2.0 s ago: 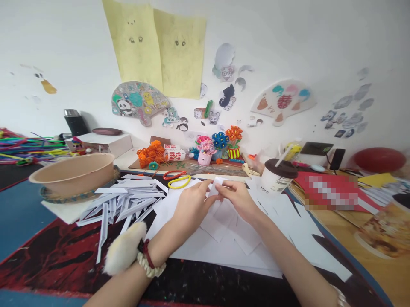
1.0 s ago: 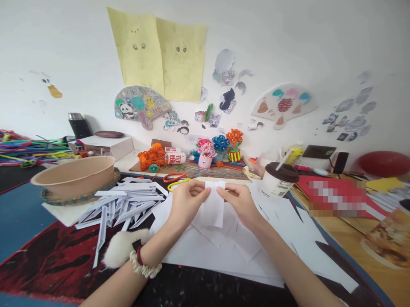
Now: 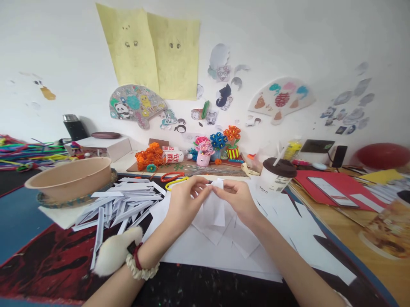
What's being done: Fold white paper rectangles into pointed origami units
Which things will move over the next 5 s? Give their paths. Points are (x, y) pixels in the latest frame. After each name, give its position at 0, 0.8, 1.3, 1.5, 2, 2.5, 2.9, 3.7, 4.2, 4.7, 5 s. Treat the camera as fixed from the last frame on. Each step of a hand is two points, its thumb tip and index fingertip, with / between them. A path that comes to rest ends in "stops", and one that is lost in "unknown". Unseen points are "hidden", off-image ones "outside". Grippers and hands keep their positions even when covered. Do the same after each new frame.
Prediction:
small white folded paper: (218, 203) (221, 206) (220, 205) (221, 207) (224, 205) (225, 208) (220, 209) (209, 173) (209, 172) (207, 170) (213, 168)
left hand: (212, 188)/(211, 187) (211, 186)/(210, 190) (210, 187)/(209, 190) (209, 187)/(208, 193) (210, 188)/(199, 202) (212, 190)/(203, 201) (209, 187)/(204, 195) (210, 188)/(206, 194) (204, 190)/(213, 182) (209, 187)/(209, 188) (207, 184)/(203, 174)
right hand: (213, 187)/(211, 189) (209, 194)/(218, 202) (209, 194)/(217, 202) (209, 196)/(209, 197) (212, 192)/(210, 192) (211, 194)/(209, 194) (208, 198)/(205, 196) (213, 185)/(213, 191) (219, 181)/(220, 189) (215, 184)/(216, 185) (214, 185)/(211, 180)

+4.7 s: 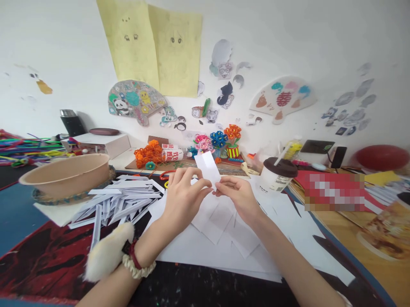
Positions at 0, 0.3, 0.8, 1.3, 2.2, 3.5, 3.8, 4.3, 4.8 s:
small white folded paper: (208, 169) (214, 167) (221, 171) (220, 172) (223, 174) (225, 176) (227, 176) (226, 176) (223, 179)
left hand: (209, 186)/(209, 187) (207, 183)/(203, 173) (208, 182)/(208, 188) (209, 183)/(206, 194) (209, 184)/(206, 196) (209, 183)/(208, 197) (214, 189)/(213, 202) (210, 184)/(209, 195) (209, 186)/(207, 196)
right hand: (216, 183)/(216, 184) (214, 184)/(211, 179) (211, 190)/(207, 183) (211, 191)/(209, 190) (212, 189)/(209, 192) (215, 188)/(211, 191) (217, 186)/(215, 191) (216, 187)/(214, 193) (215, 193)/(212, 196)

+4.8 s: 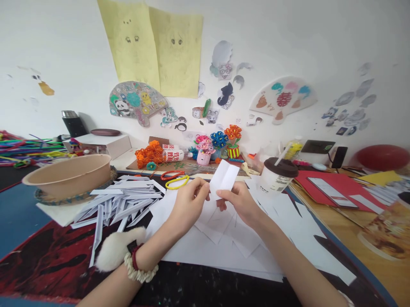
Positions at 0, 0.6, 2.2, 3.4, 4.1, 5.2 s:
small white folded paper: (224, 179) (214, 186) (214, 206) (216, 210) stops
left hand: (210, 186)/(208, 196) (208, 184)/(207, 186) (210, 187)/(211, 187) (211, 189)/(211, 196) stops
right hand: (216, 193)/(213, 196) (209, 195)/(209, 200) (215, 186)/(219, 200) (211, 196)/(215, 205) (211, 200)/(224, 207) (209, 200)/(226, 207)

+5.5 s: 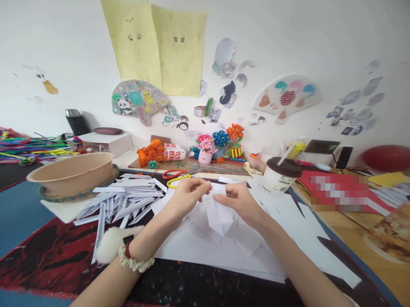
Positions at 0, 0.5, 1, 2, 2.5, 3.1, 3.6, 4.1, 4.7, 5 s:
small white folded paper: (220, 210) (222, 210) (223, 212) (224, 207) (216, 177) (220, 175) (215, 159) (210, 170) stops
left hand: (213, 184)/(211, 195) (212, 187)/(211, 195) (213, 188)/(210, 198) (213, 184)/(209, 197) (205, 175)/(199, 179) (213, 182)/(206, 188) (209, 171)/(206, 164) (208, 184)/(212, 184) (213, 184)/(212, 187) (214, 184)/(210, 186)
right hand: (212, 197)/(220, 205) (212, 197)/(219, 205) (213, 200)/(218, 205) (216, 193)/(219, 201) (223, 180)/(220, 175) (214, 181)/(212, 192) (217, 169)/(217, 179) (216, 176)/(217, 187) (216, 181)/(217, 186) (215, 183)/(221, 187)

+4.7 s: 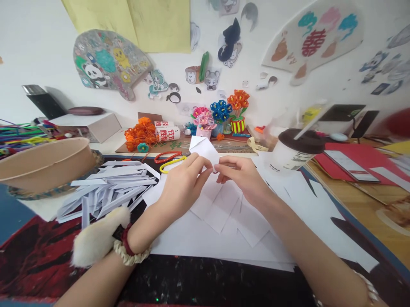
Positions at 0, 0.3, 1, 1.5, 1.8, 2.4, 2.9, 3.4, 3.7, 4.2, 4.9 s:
small white folded paper: (205, 153) (206, 151) (214, 155) (213, 154) (215, 155) (217, 157) (214, 156) (215, 153) (219, 151) stops
left hand: (210, 170)/(209, 172) (212, 170)/(207, 171) (205, 171)/(213, 171) (207, 171)/(211, 175) (208, 167)/(207, 167) (208, 170)/(209, 165) (209, 165)/(205, 172) (215, 167)/(207, 179) (218, 168)/(215, 180) (219, 169)/(214, 177) (214, 166)/(210, 179)
right hand: (214, 166)/(216, 171) (212, 169)/(219, 173) (213, 170)/(210, 169) (215, 169)/(214, 174) (213, 170)/(210, 170) (210, 172)/(208, 173) (210, 171)/(207, 172) (213, 168)/(213, 173) (216, 163)/(218, 171) (216, 164)/(220, 172) (216, 163)/(218, 174)

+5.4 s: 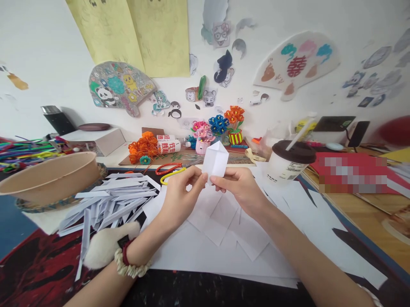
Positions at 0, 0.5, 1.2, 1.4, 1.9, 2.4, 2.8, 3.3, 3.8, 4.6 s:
small white folded paper: (215, 162) (213, 166) (210, 176) (209, 187) (213, 198) (214, 199) (214, 204) (216, 206) stops
left hand: (208, 175)/(203, 188) (202, 172)/(200, 187) (199, 177)/(195, 183) (200, 186)/(196, 189) (200, 197)/(203, 196) (200, 197)/(205, 198) (203, 198)/(212, 200) (205, 202)/(215, 203) (208, 207)/(212, 207) (208, 206)/(212, 204)
right hand: (211, 178)/(211, 181) (208, 181)/(211, 189) (218, 171)/(221, 176) (215, 190)/(224, 193) (220, 197)/(223, 199) (224, 196)/(222, 199) (226, 195)/(219, 200) (227, 196)/(218, 203) (228, 197)/(221, 206) (225, 199)/(225, 209)

